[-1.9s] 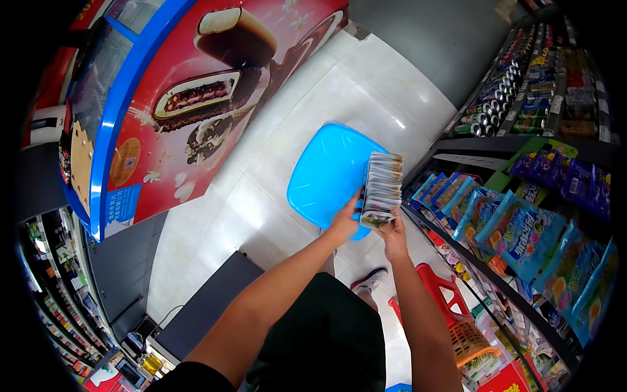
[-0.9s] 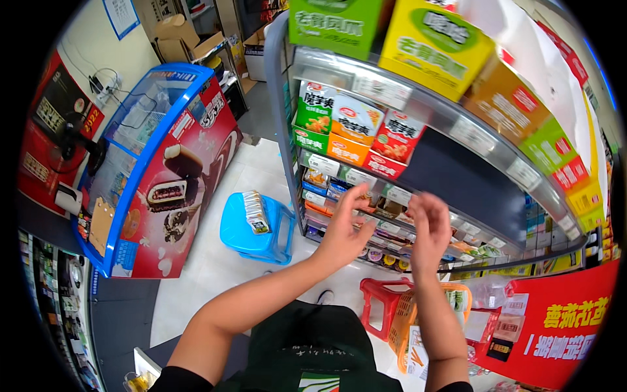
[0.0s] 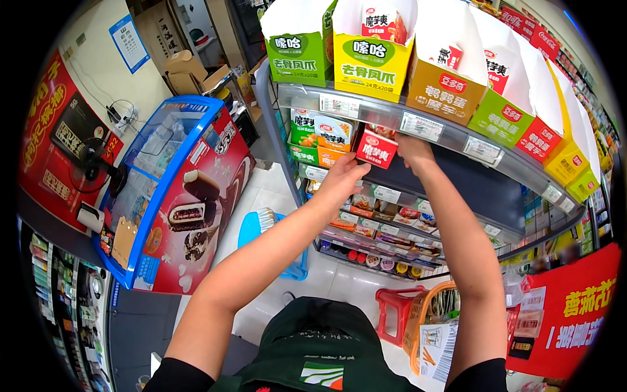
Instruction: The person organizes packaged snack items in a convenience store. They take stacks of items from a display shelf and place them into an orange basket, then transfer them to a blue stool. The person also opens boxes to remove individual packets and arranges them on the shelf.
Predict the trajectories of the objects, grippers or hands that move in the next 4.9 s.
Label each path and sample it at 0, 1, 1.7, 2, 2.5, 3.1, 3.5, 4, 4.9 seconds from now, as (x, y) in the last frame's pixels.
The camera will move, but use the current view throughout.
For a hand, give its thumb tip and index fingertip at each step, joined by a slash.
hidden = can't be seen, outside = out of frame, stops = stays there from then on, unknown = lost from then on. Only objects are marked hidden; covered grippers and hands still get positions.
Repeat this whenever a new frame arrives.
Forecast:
red box of konjac snack packets: (378, 145) (321, 253) (246, 235) (253, 231) (261, 233) (253, 229) stops
orange box of konjac snack packets: (334, 140) (334, 140) (334, 140) (334, 140) (334, 140) (334, 140) (334, 140) (336, 142) (350, 154)
left hand: (368, 162)/(356, 155) (305, 288)/(306, 248) (243, 255)/(240, 238) (255, 252)/(252, 236) (267, 248)/(262, 236) (262, 253)/(250, 238) (307, 224)/(301, 188) (340, 183)/(323, 152) (324, 154)/(325, 154)
right hand: (395, 132)/(397, 134) (325, 294)/(341, 266) (260, 257)/(262, 249) (265, 248)/(266, 238) (271, 255)/(273, 245) (276, 250)/(277, 245) (342, 204)/(340, 199) (353, 146)/(361, 144) (362, 153)/(363, 164)

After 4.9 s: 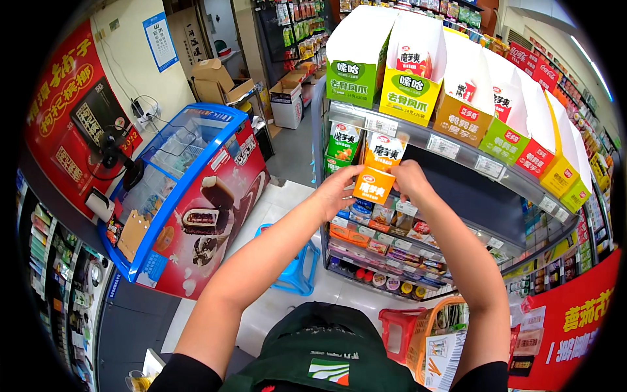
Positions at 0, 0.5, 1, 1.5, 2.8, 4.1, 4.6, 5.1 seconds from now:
orange box of konjac snack packets: (379, 169) (371, 201) (279, 254) (245, 245) (255, 233) stops
green box of konjac snack packets: (342, 147) (342, 147) (342, 147) (342, 147) hidden (344, 145) (353, 151) (362, 184)
left hand: (361, 166)/(356, 168) (360, 223)/(359, 198) (279, 289)/(271, 261) (246, 271)/(241, 252) (258, 273)/(247, 265) (347, 171)/(340, 152) (343, 165)/(328, 154) (354, 203)/(345, 183)
right hand: (389, 169)/(388, 179) (384, 225)/(385, 228) (299, 286)/(302, 273) (261, 269)/(259, 268) (273, 274)/(276, 267) (348, 152)/(358, 152) (368, 157)/(366, 160) (382, 206)/(376, 198)

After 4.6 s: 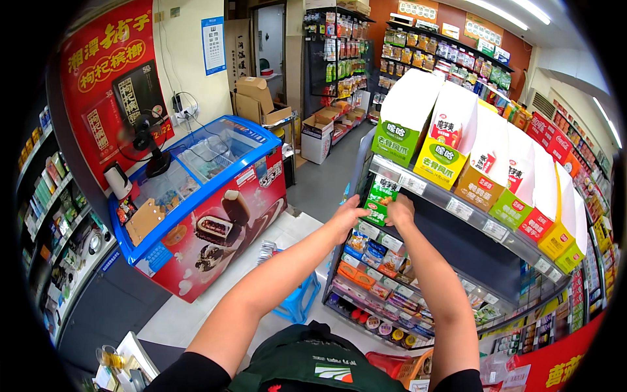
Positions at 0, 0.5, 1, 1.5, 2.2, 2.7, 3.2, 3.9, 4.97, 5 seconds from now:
pale green box of white snack packets: (290, 255) (290, 255) (290, 255) (290, 255) (290, 255) (290, 257) (290, 257) (299, 266) (294, 261) (294, 261)
green box of konjac snack packets: (380, 200) (384, 230) (303, 280) (273, 293) (277, 295) (275, 292) (273, 287) (274, 284) (273, 277) (272, 277)
left hand: (370, 211)/(357, 197) (375, 245)/(367, 226) (313, 310)/(304, 285) (290, 309)/(287, 301) (295, 311)/(293, 307) (290, 305)/(287, 301) (285, 300)/(282, 295) (285, 297)/(278, 290) (282, 292)/(272, 285) (283, 292)/(273, 286)
right hand: (391, 207)/(388, 209) (397, 252)/(393, 245) (330, 294)/(327, 278) (298, 294)/(290, 290) (300, 293)/(291, 289) (297, 289)/(296, 288) (294, 289)/(297, 288) (299, 300)/(308, 296) stops

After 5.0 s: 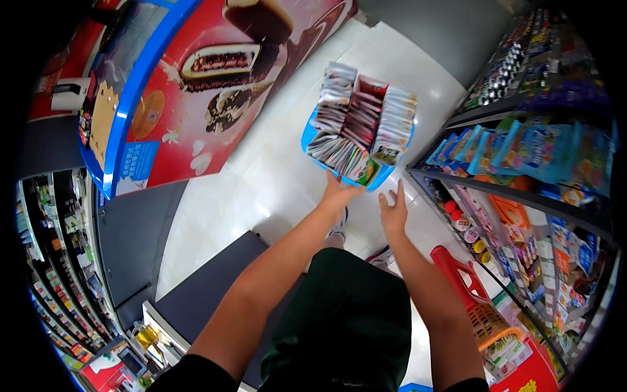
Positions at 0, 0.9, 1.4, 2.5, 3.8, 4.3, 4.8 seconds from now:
box of green-white bamboo shoot packets: hidden (564, 339) (564, 339) (561, 327) (553, 364) (530, 384) outside
left hand: (362, 189)/(341, 165) (509, 386)/(530, 355) (532, 387)/(543, 366) (547, 348)/(557, 324) (542, 355)/(542, 347) (507, 383)/(520, 357) outside/(506, 381)
right hand: (381, 196)/(402, 181) (505, 357)/(519, 340) (537, 353)/(543, 348) (552, 326)/(554, 323) (532, 370)/(532, 371) outside outside/(499, 388)

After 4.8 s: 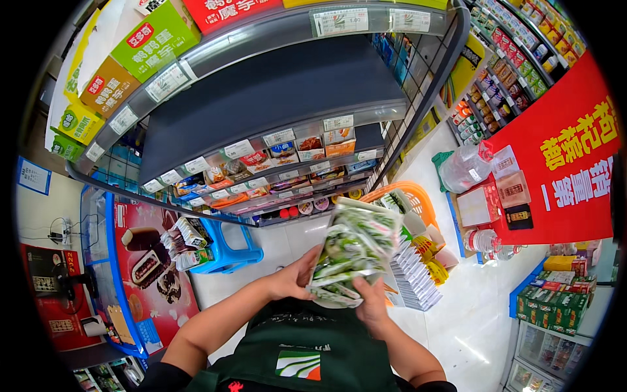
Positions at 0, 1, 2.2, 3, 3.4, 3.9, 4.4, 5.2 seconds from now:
box of green-white bamboo shoot packets: (354, 254) (458, 194) (427, 206) stops
orange snack box with brown-orange flap: (340, 141) (340, 141) (340, 141) (340, 141) (340, 141) (338, 145) (349, 146) (346, 214)
left hand: (316, 302)/(328, 245) (449, 236)/(439, 191) (430, 221)/(430, 213) (413, 225)/(398, 215) (367, 204)/(364, 187) (333, 168)/(315, 158) (338, 164)/(322, 159) (348, 266)/(327, 224)
right hand: (353, 280)/(365, 250) (474, 204)/(461, 200) (436, 213)/(426, 196) (451, 209)/(446, 194) (402, 190)/(396, 179) (345, 140)/(349, 142) (360, 148)/(354, 151) (376, 264)/(379, 241)

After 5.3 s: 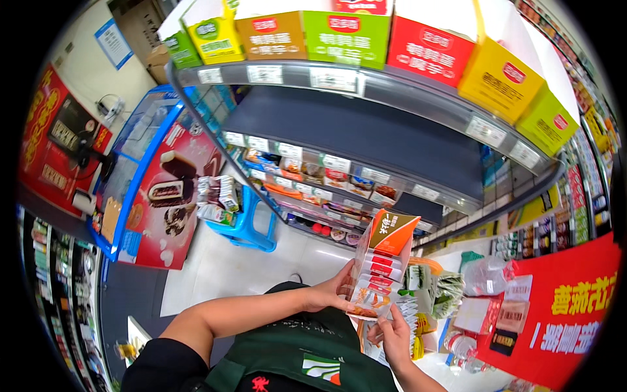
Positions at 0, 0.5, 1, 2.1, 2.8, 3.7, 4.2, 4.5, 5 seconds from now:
orange snack box with brown-orange flap: (382, 266) (287, 198) (248, 151) (224, 165) (233, 155) (210, 227) stops
left hand: (355, 308)/(356, 263) (269, 261)/(282, 210) (219, 179)/(242, 159) (200, 127)/(208, 112) (205, 135)/(207, 100) (223, 190)/(244, 171) (218, 187)/(226, 179) (218, 187)/(228, 179) (216, 191)/(232, 183)
right hand: (381, 320)/(393, 300) (312, 256)/(322, 217) (259, 179)/(270, 163) (240, 200)/(249, 189) (247, 198)/(261, 182) (212, 171)/(222, 162) (214, 172)/(223, 176) (218, 168)/(226, 174) (222, 174)/(228, 181)

